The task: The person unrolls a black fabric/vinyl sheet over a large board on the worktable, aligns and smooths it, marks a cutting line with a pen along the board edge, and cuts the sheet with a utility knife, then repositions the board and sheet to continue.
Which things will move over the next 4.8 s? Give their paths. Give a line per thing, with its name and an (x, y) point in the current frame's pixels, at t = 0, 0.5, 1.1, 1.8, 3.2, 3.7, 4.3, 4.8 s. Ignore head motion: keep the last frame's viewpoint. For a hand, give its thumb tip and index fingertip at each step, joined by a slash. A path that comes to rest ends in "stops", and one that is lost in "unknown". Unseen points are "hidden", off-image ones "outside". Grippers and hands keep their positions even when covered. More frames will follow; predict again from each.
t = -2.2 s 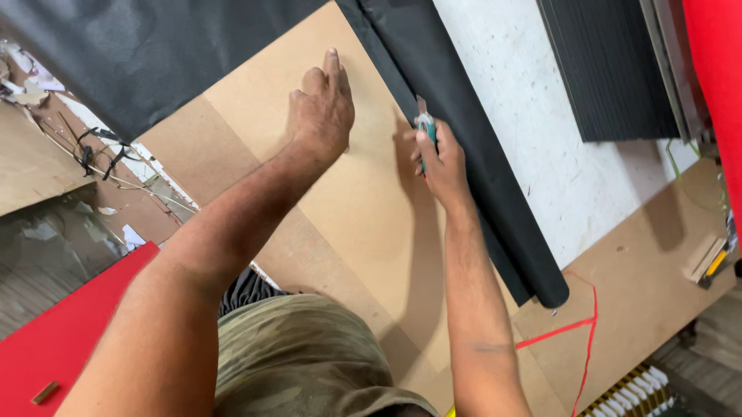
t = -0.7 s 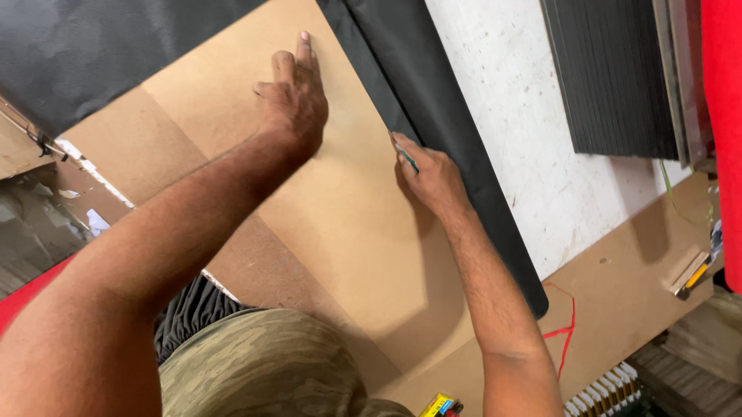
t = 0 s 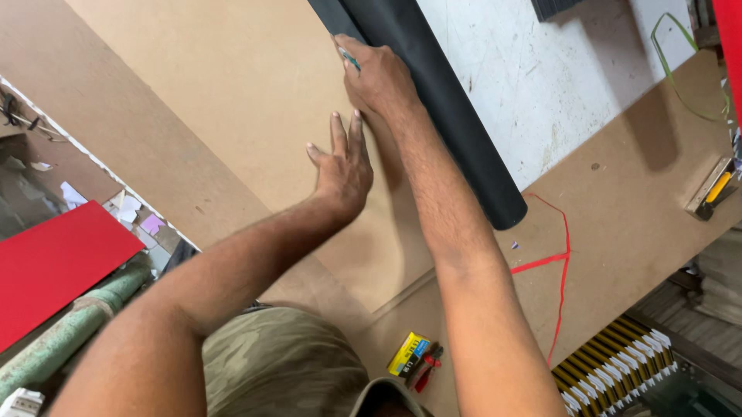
teal utility knife: (350, 59) (503, 240) (526, 289) (218, 324) outside outside hidden hidden
left hand: (344, 180)/(352, 144) (365, 208)/(362, 144) (364, 209)/(364, 138) (338, 183)/(347, 129) outside outside outside outside
right hand: (348, 63)/(342, 38) (461, 218)/(456, 199) (497, 273)/(495, 254) (270, 314)/(284, 307) outside outside outside outside

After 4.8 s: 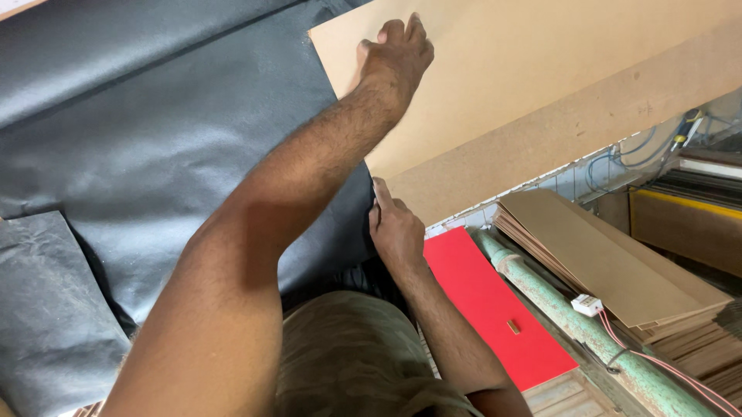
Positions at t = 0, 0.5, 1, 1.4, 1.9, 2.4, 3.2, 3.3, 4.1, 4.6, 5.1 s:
teal utility knife: hidden (405, 212) (704, 82) outside outside stops
rectangular tan template board: (522, 64) (522, 64) (505, 37) (515, 19) (514, 39) (511, 50) (481, 48) stops
black vinyl rectangular piece: hidden hidden hidden hidden hidden outside outside (701, 5) outside (567, 20) (26, 286)
left hand: (374, 115)/(423, 38) (387, 82)/(415, 47) (368, 155)/(347, 143) (363, 170)/(343, 166) (387, 169)/(370, 164) (393, 157)/(358, 160) (600, 51)/(561, 28) (617, 48)/(587, 37) (592, 48)/(535, 30) (486, 129)/(473, 73) (39, 361)/outside
right hand: (374, 207)/(377, 178) (403, 221)/(401, 197) (714, 87)/(741, 80) outside outside outside (721, 62)/(726, 48) (678, 83)/(684, 71) outside (469, 190)/(477, 158) (401, 170)/(400, 134)

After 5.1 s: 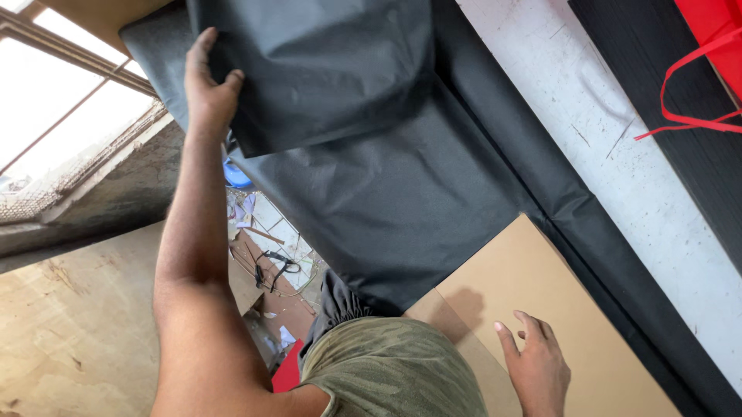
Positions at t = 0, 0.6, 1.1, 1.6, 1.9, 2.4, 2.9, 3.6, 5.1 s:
rectangular tan template board: (556, 342) (556, 342) (613, 403) (587, 379) (572, 365) (572, 365) (572, 365) (548, 370) (601, 281)
black vinyl roll with unrolled sheet: (510, 174) (510, 174) (510, 174) (510, 174) (500, 169) (542, 173) (578, 204) (578, 204) (603, 296)
black vinyl rectangular piece: (319, 64) (301, 88) (301, 88) (301, 88) (301, 88) (301, 88) hidden hidden hidden
left hand: (244, 71)/(215, 21) (223, 106)/(208, 90) (485, 269)/(478, 253) (506, 257)/(498, 239) (467, 271)/(455, 249) (460, 274)/(456, 251) (429, 281)/(409, 265) (454, 285)/(431, 280) (399, 303)/(397, 292)
right hand: (500, 327)/(518, 316) (542, 368)/(555, 372) outside/(649, 413) (657, 357)/(657, 357) (629, 338)/(669, 331) (679, 293)/(708, 285) (655, 358)/(668, 357) outside outside

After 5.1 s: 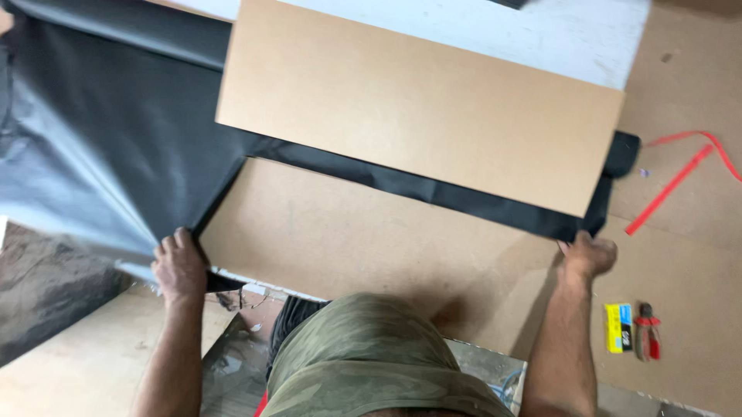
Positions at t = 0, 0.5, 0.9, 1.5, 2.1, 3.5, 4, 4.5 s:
rectangular tan template board: (417, 104) (417, 104) (376, 177) (360, 229) (356, 247) (369, 247) (361, 236) (400, 207)
black vinyl roll with unrolled sheet: (174, 98) (163, 160) (301, 95) stops
left hand: (188, 244)/(181, 236) (169, 295)/(163, 279) (225, 212)/(187, 187) (211, 224)/(207, 221) (205, 242)/(196, 244) (207, 244)/(206, 238) (211, 219)/(204, 207) (215, 197)/(184, 203)
right hand: (582, 227)/(596, 233) (548, 286)/(575, 287) (533, 258)/(569, 258) (542, 302)/(551, 302) (512, 263)/(538, 250) (473, 207)/(488, 196) (541, 319)/(551, 325) (564, 307)/(575, 306)

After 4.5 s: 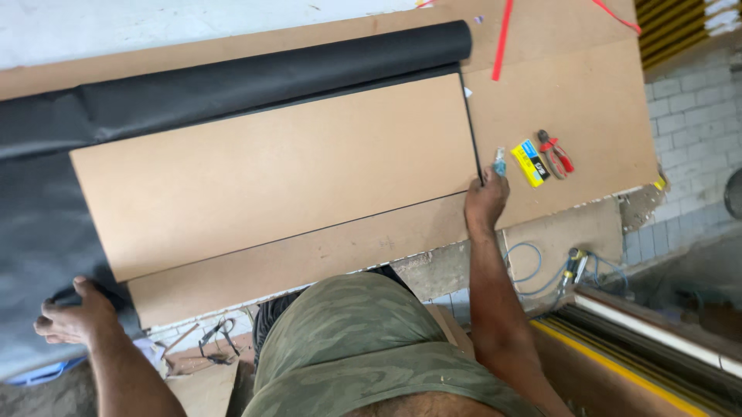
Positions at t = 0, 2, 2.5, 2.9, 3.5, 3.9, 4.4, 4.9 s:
rectangular tan template board: (284, 174) (226, 181) (226, 181) (226, 181) (272, 177) (302, 172) (307, 173) (284, 177)
left hand: (74, 273)/(43, 299) outside unknown
right hand: (475, 176)/(483, 169) (133, 234)/(131, 209) (76, 253)/(74, 210) (67, 260)/(67, 218) (444, 196)/(455, 181) (457, 197)/(464, 183) (464, 197)/(468, 185) (467, 195)/(471, 186)

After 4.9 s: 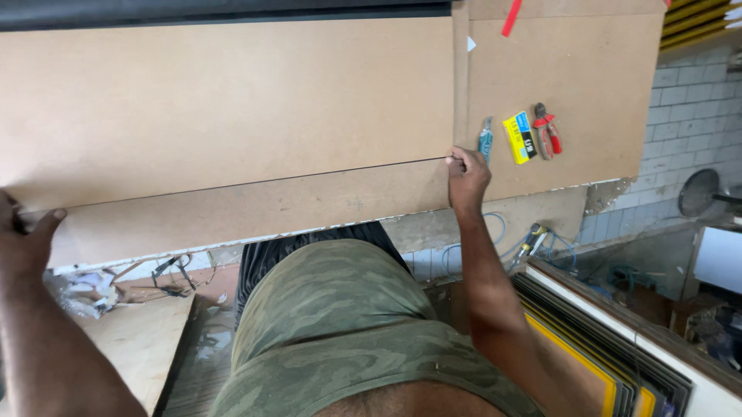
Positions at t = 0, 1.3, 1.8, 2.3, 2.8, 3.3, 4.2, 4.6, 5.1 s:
teal utility knife: (485, 141) (485, 141) (485, 141) (485, 141) (485, 141) (485, 141) (505, 141) (162, 42) outside
rectangular tan template board: (226, 104) (233, 108) (278, 103) (294, 99) (292, 102) (235, 104) (233, 125) stops
black vinyl roll with unrolled sheet: (174, 12) (174, 12) (174, 12) (174, 12) (174, 12) (174, 12) (174, 12) outside outside
left hand: (71, 208)/(23, 197) (65, 209)/(60, 214) (53, 216)/outside (32, 213)/(3, 198) (32, 210)/(7, 201) (45, 224)/(10, 212) (141, 159)/(74, 146) (145, 124)/(26, 84) (99, 122)/(20, 73)

